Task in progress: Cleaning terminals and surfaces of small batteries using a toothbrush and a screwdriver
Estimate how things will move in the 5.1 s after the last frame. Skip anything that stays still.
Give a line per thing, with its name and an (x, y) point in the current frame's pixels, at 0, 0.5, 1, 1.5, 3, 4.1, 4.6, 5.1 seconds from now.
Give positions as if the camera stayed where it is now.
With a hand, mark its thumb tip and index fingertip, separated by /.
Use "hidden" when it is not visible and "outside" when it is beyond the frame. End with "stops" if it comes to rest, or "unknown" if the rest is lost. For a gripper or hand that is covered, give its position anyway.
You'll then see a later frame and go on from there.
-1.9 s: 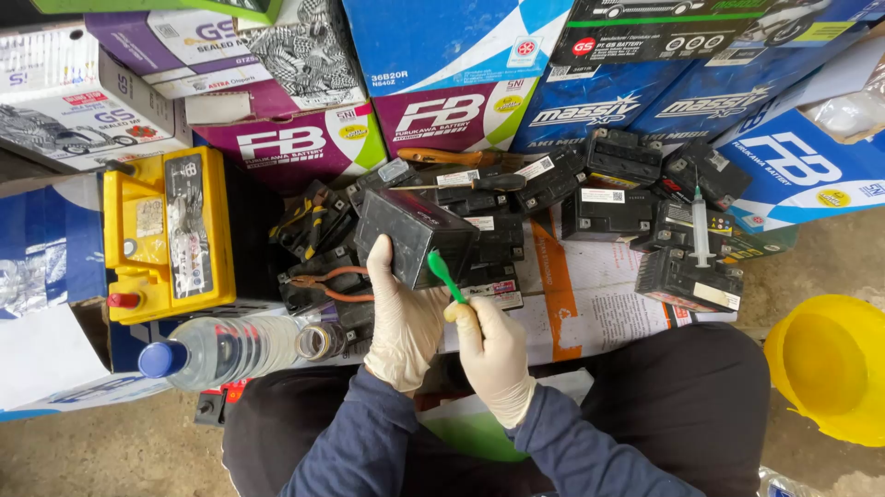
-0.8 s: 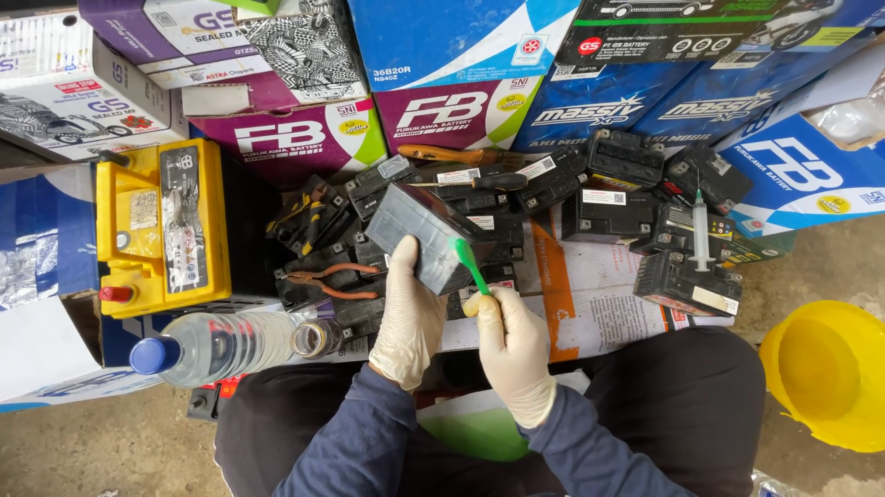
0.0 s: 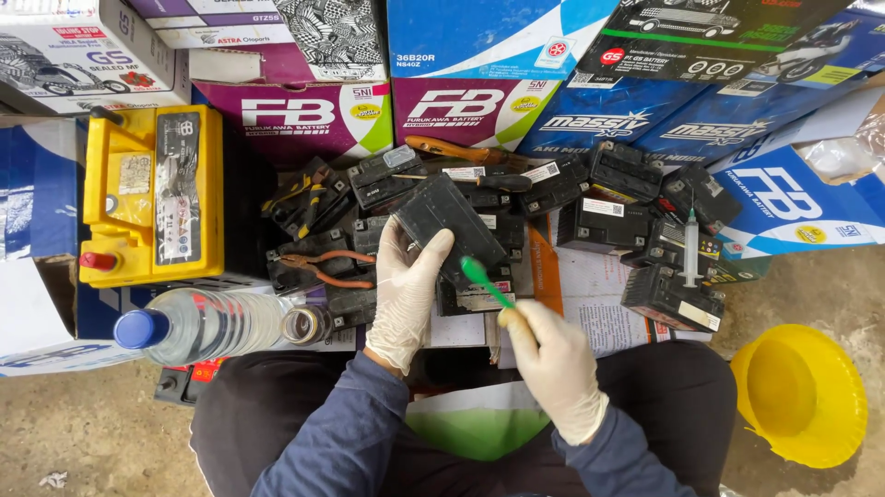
small black battery: (448, 229) (449, 232) (449, 229) (450, 230) (449, 230) (461, 232) (485, 244) (482, 238)
green toothbrush: (496, 293) (516, 287) (503, 292) (518, 275) (476, 300) (501, 295) (528, 202) (524, 192)
left hand: (445, 234)/(428, 208) (453, 237)/(426, 207) (448, 235)/(427, 212) (452, 236)/(429, 212) (445, 233)/(429, 213) (457, 232)/(440, 214) (507, 254)/(477, 201) (510, 234)/(474, 197)
right hand: (506, 317)/(507, 312) (527, 310)/(520, 309) (512, 317)/(510, 317) (527, 300)/(524, 297) (488, 323)/(494, 318) (517, 320)/(510, 318) (509, 220)/(510, 179) (507, 210)/(509, 197)

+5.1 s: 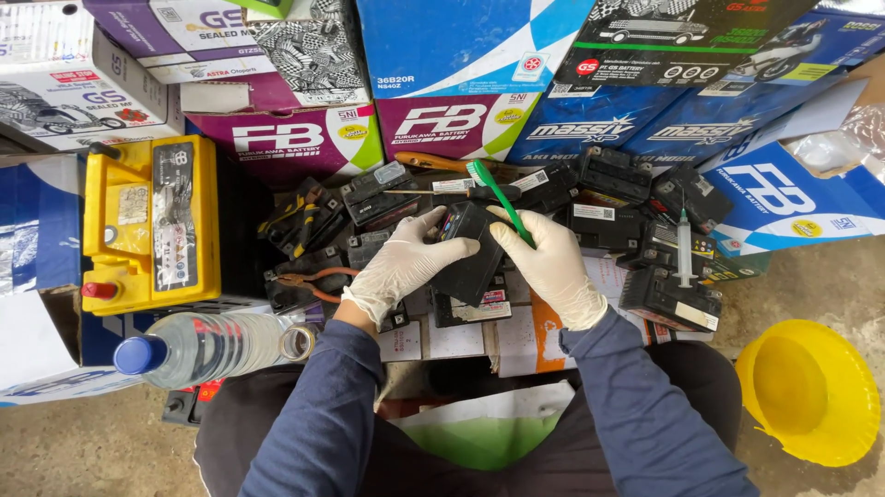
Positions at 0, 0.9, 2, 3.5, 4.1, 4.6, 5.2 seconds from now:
green toothbrush: (506, 206) (501, 188) (497, 289) (495, 231) (462, 279) (521, 234) (511, 275)
left hand: (493, 248)/(460, 212) (492, 296)/(411, 220) (476, 276)/(431, 226) stops
right hand: (490, 224)/(492, 211) (486, 212)/(490, 212) (514, 307)/(506, 298) (488, 295)/(477, 289) (487, 293)/(477, 289) (535, 257)/(534, 250) (529, 298)/(520, 291)

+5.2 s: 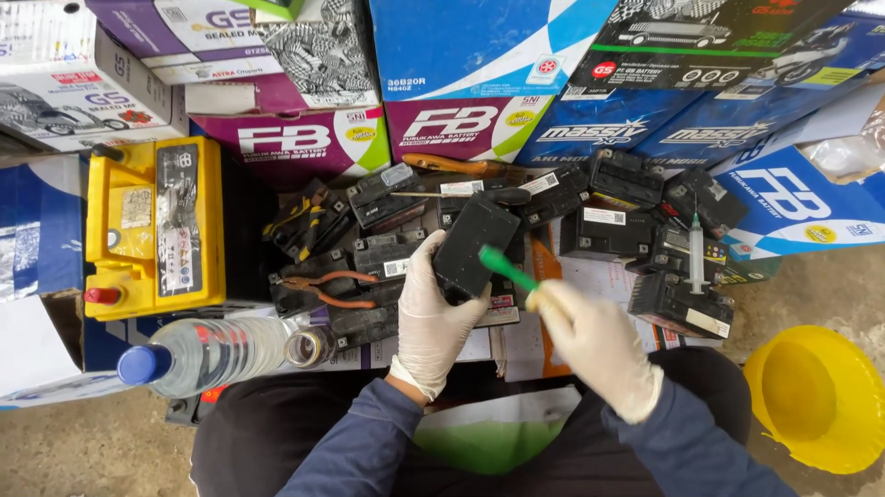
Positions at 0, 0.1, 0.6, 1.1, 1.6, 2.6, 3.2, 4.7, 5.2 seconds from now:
green toothbrush: (523, 279) (538, 246) (506, 287) (513, 268) (531, 239) (518, 283) (483, 261) (511, 233) (490, 253)
right hand: (541, 303)/(531, 295) (551, 270)/(549, 262) (528, 310)/(519, 304) (538, 280)/(527, 290) (552, 260)/(539, 257) (540, 281)/(529, 277) (504, 272)/(492, 273) (528, 252)/(516, 256) (509, 264)/(501, 267)

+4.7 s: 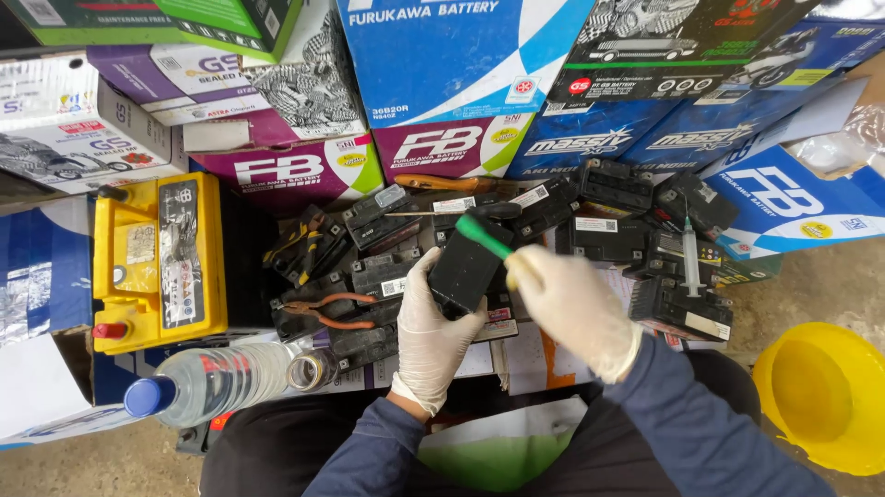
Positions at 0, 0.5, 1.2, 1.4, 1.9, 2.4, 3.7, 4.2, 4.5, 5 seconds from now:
green toothbrush: (498, 248) (478, 269) (471, 297) (478, 268) (482, 312) (518, 277) (494, 308) (486, 257) (511, 238) (512, 258)
left hand: (483, 298)/(436, 244) (486, 299)/(440, 246) (488, 306)/(417, 240) (485, 303)/(412, 239) (483, 302)/(430, 244) stops
right hand: (514, 267)/(505, 270) (497, 279)/(490, 282) (491, 310)/(480, 313) (499, 283)/(492, 284) (502, 328)/(494, 327) (537, 294)/(522, 305) (507, 321)/(502, 323) (488, 306)/(483, 314) (525, 255)/(523, 265) (531, 277)/(513, 294)

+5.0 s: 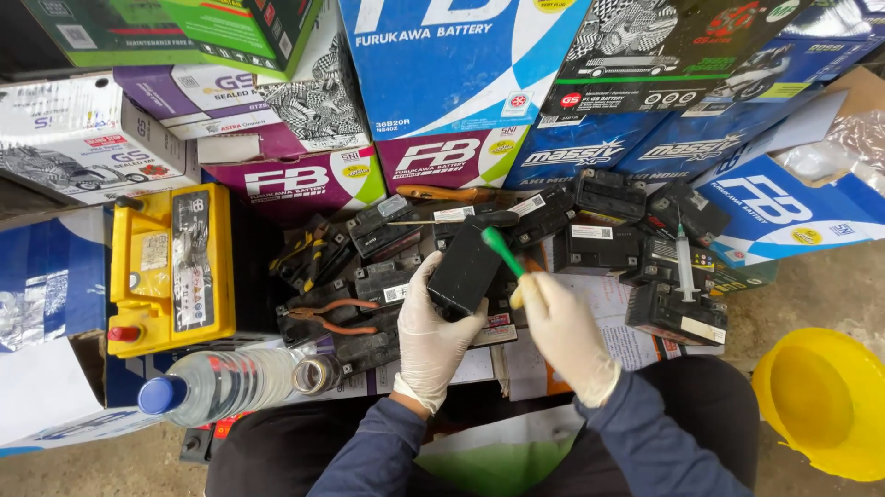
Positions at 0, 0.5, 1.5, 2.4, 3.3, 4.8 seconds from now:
small black battery: (467, 269) (456, 271) (440, 270) (466, 278) (491, 284) (434, 260)
green toothbrush: (512, 262) (554, 236) (502, 272) (539, 210) (542, 214) (499, 290)
left hand: (486, 302)/(437, 249) (437, 271)/(418, 247) (379, 278)/(429, 276) (431, 281)/(449, 267) (484, 335)/(454, 243) (420, 282)/(407, 244)
right hand: (530, 281)/(513, 298) (570, 267)/(554, 250) (521, 303)/(508, 263) (497, 315)/(536, 187) (510, 319)/(521, 224) (512, 324)/(491, 311)

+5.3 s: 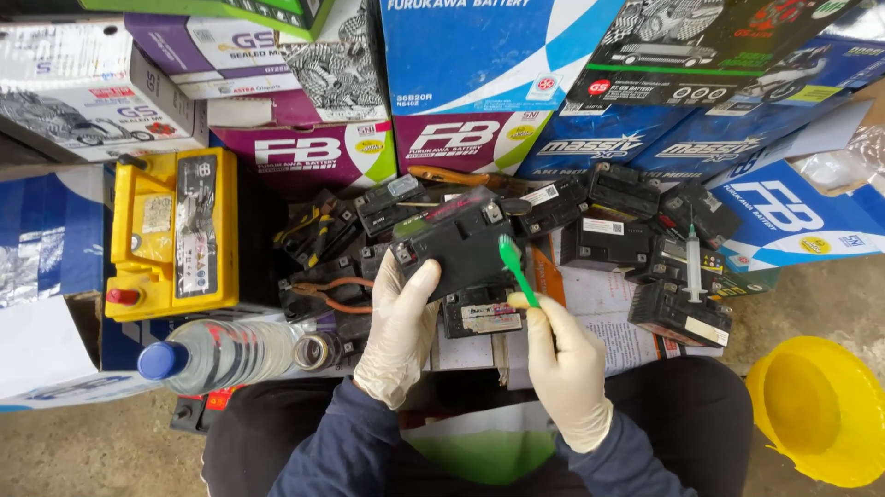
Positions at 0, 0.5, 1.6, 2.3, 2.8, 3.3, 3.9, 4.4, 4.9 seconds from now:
small black battery: (454, 246) (462, 245) (471, 262) (475, 268) (481, 269) (482, 270) (475, 274) (472, 270) (468, 269)
green toothbrush: (523, 280) (502, 273) (518, 278) (497, 282) (499, 282) (515, 265) (559, 260) (552, 282) (531, 292)
left hand: (434, 264)/(430, 231) (446, 263)/(430, 226) (495, 318)/(425, 239) (496, 317)/(437, 242) (488, 318)/(452, 253) (482, 318)/(446, 252) (485, 326)/(430, 254) (485, 317)/(425, 247) (488, 316)/(422, 243)
right hand: (538, 312)/(522, 296) (514, 309)/(487, 304) (541, 310)/(514, 337) (520, 314)/(497, 333) (523, 314)/(513, 351) (537, 300)/(522, 327) (572, 295)/(544, 311) (567, 316)/(538, 332) (549, 326)/(521, 339)

